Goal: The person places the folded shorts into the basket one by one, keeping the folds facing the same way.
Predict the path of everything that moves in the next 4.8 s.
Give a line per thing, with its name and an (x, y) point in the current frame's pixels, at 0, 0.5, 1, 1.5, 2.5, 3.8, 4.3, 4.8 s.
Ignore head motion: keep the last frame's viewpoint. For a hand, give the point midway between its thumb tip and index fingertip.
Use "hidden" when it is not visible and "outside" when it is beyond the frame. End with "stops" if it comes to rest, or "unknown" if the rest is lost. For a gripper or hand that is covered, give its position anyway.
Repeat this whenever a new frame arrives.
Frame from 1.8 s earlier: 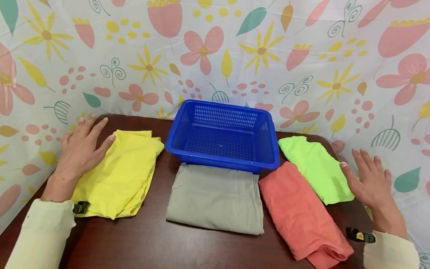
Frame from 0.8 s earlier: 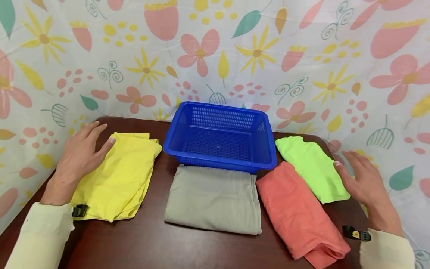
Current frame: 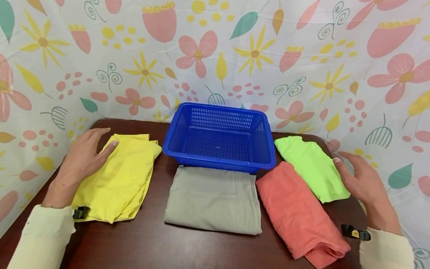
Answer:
left hand: (120, 136) (122, 137) (129, 139) (135, 142) (149, 151) (172, 166) (176, 169) (177, 170)
right hand: (343, 156) (345, 157) (339, 155) (331, 156) (312, 160) (289, 169) (282, 172) (279, 175)

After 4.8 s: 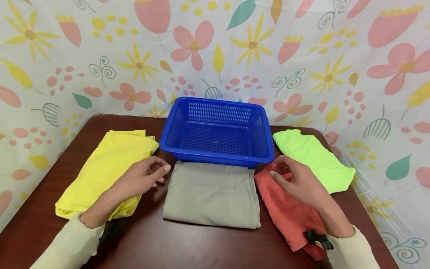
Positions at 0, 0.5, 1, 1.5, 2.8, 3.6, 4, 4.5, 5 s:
left hand: (175, 167) (178, 170) (181, 172) (180, 175) (184, 183) (187, 188) (187, 188) (188, 186) (188, 183)
right hand: (278, 169) (273, 175) (269, 178) (261, 185) (261, 194) (255, 194) (251, 191) (249, 189) (246, 189)

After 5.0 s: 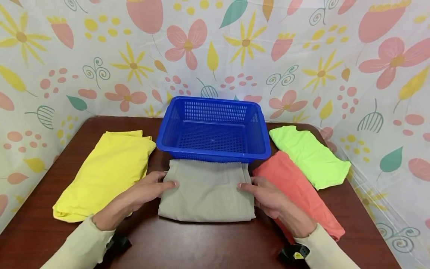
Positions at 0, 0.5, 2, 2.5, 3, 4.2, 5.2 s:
folded gray-beige shorts: (207, 191) (208, 191) (208, 195) (209, 197) (209, 200) (212, 195) (216, 176)
left hand: (185, 181) (186, 182) (182, 180) (178, 178) (183, 182) (181, 180) (183, 159)
right hand: (243, 186) (243, 184) (247, 181) (247, 183) (248, 186) (256, 177) (262, 160)

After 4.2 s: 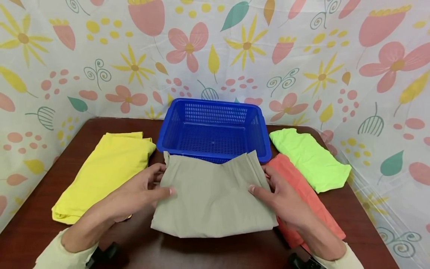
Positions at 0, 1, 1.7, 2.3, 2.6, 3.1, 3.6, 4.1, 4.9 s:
folded gray-beige shorts: (212, 198) (217, 179) (219, 156) (218, 142) (217, 134) (220, 126) (218, 123) (217, 124) (214, 131)
left hand: (182, 182) (183, 161) (185, 138) (184, 124) (183, 117) (185, 108) (194, 113) (196, 117) (196, 122)
right hand: (256, 180) (263, 163) (266, 144) (263, 130) (263, 124) (264, 114) (259, 114) (254, 116) (251, 118)

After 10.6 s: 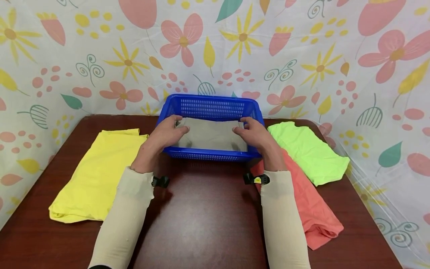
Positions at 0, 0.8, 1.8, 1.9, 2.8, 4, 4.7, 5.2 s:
folded coral-red shorts: (302, 200) (302, 200) (302, 200) (302, 200) (302, 200) (287, 199) (257, 204) (237, 209)
left hand: (192, 122) (194, 120) (184, 123) (184, 124) (180, 146) (194, 173) (195, 176) (199, 182)
right hand: (244, 124) (247, 119) (266, 119) (270, 120) (286, 140) (292, 170) (269, 178) (253, 184)

